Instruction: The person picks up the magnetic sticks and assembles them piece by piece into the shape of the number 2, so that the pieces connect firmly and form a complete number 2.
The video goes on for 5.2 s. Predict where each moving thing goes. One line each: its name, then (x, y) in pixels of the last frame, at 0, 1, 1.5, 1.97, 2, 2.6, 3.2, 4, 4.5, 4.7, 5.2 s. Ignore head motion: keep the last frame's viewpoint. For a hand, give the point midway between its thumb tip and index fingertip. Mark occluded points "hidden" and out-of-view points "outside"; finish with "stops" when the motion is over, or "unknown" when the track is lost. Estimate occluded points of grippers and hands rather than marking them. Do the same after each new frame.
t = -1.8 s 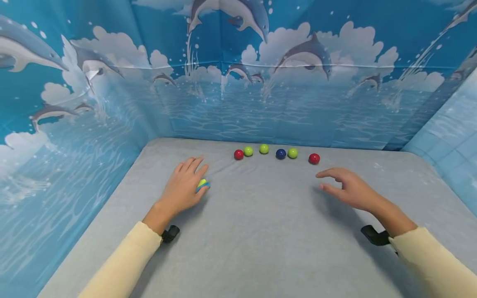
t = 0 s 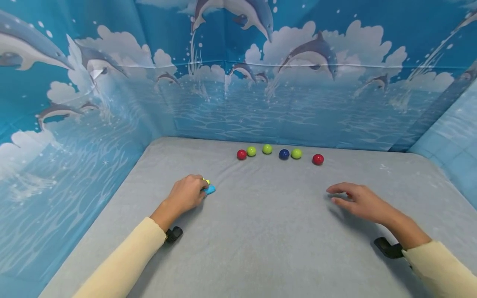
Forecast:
light blue magnetic stick: (209, 190) (244, 181) (262, 180) (261, 184) stops
dark blue magnetic ball: (284, 154) (284, 154) (284, 154) (284, 154) (284, 154) (284, 154) (284, 154) (284, 159) (290, 172) (285, 176) (286, 177)
left hand: (214, 194) (251, 183) (267, 182) (267, 186) stops
right hand: (336, 197) (328, 195) (326, 193) (323, 185) (323, 184) (309, 159) (292, 153) (288, 158) (295, 171) (291, 175) (292, 178)

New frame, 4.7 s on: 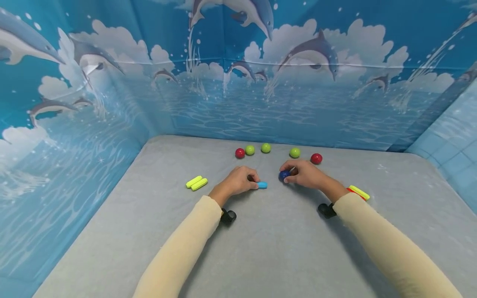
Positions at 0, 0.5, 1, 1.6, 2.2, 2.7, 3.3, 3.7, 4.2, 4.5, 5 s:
light blue magnetic stick: (261, 185) (261, 186) (254, 176) (265, 174) (272, 176) stops
left hand: (266, 186) (266, 187) (261, 177) (271, 175) (279, 177) (280, 176) (279, 174) (256, 160) (246, 151) (249, 152) (245, 154)

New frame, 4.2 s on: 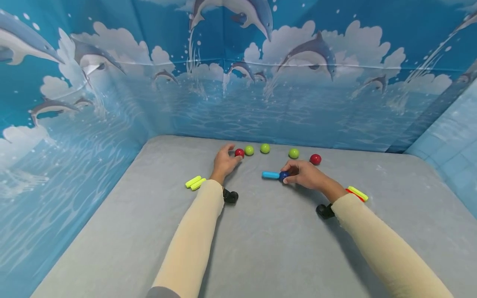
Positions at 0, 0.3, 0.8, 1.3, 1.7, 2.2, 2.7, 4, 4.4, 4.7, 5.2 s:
light blue magnetic stick: (271, 175) (271, 175) (271, 175) (271, 175) (271, 175) (271, 175) (271, 175) (263, 179) stops
dark blue magnetic ball: (284, 176) (284, 177) (284, 177) (284, 177) (284, 177) (284, 177) (284, 177) (277, 179) stops
red magnetic ball: (239, 153) (240, 154) (236, 157) (231, 163) (227, 167) (240, 173) (246, 174) (249, 177) (245, 178) (246, 178) hidden
left hand: (245, 151) (248, 153) (244, 155) (241, 163) (237, 167) (249, 172) (255, 174) (258, 176) (255, 178) (257, 179) (271, 178)
right hand: (290, 178) (290, 177) (290, 177) (290, 177) (290, 177) (289, 177) (290, 177) (283, 179) (281, 180) (280, 180) (294, 176)

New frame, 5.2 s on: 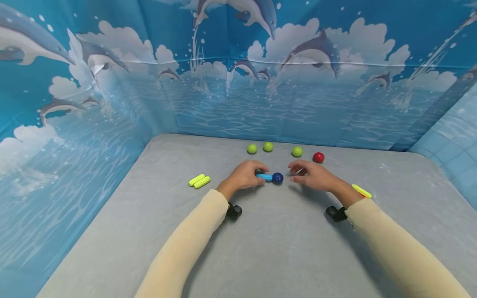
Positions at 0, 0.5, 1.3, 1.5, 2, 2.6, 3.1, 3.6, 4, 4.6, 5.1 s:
neon yellow magnetic stick: (361, 191) (361, 191) (360, 192) (360, 192) (360, 193) (357, 186) (325, 191) (297, 192) (286, 190) (283, 188) (282, 189)
left hand: (274, 176) (282, 175) stops
right hand: (297, 173) (359, 182) (370, 195) (370, 195) (370, 195) (365, 188) (332, 195) (303, 195) (293, 193) (289, 190) (289, 190)

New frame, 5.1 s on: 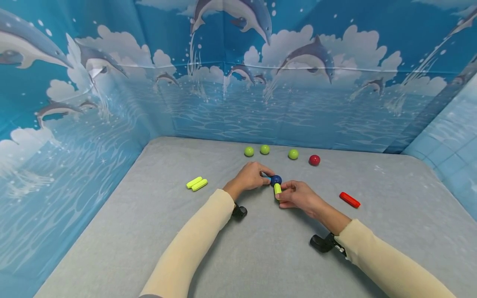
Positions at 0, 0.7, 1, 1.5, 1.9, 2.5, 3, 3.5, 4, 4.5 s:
red magnetic ball: (315, 160) (315, 160) (315, 160) (315, 160) (315, 161) (316, 162) (317, 163) (318, 166) (308, 187) (305, 198)
right hand: (285, 192) (294, 189) (312, 177) (330, 157) (321, 157) (321, 163) (321, 163) (322, 167) (314, 189) (310, 200)

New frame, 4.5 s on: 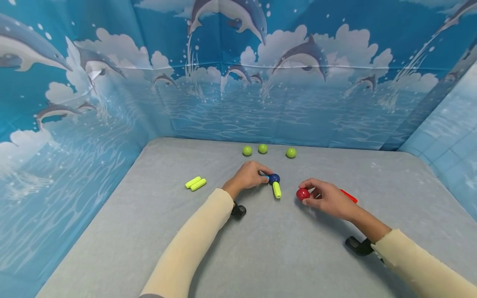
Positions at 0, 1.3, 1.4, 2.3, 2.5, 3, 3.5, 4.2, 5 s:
red magnetic ball: (303, 195) (284, 203) (283, 202) (279, 201) (279, 201) (278, 199) (277, 197) (279, 196) (281, 198)
left hand: (278, 177) (278, 177) (278, 177) (263, 177) (264, 176) (264, 176) (265, 173) (263, 170) (209, 178)
right hand: (308, 197) (290, 204) (290, 203) (287, 203) (286, 202) stops

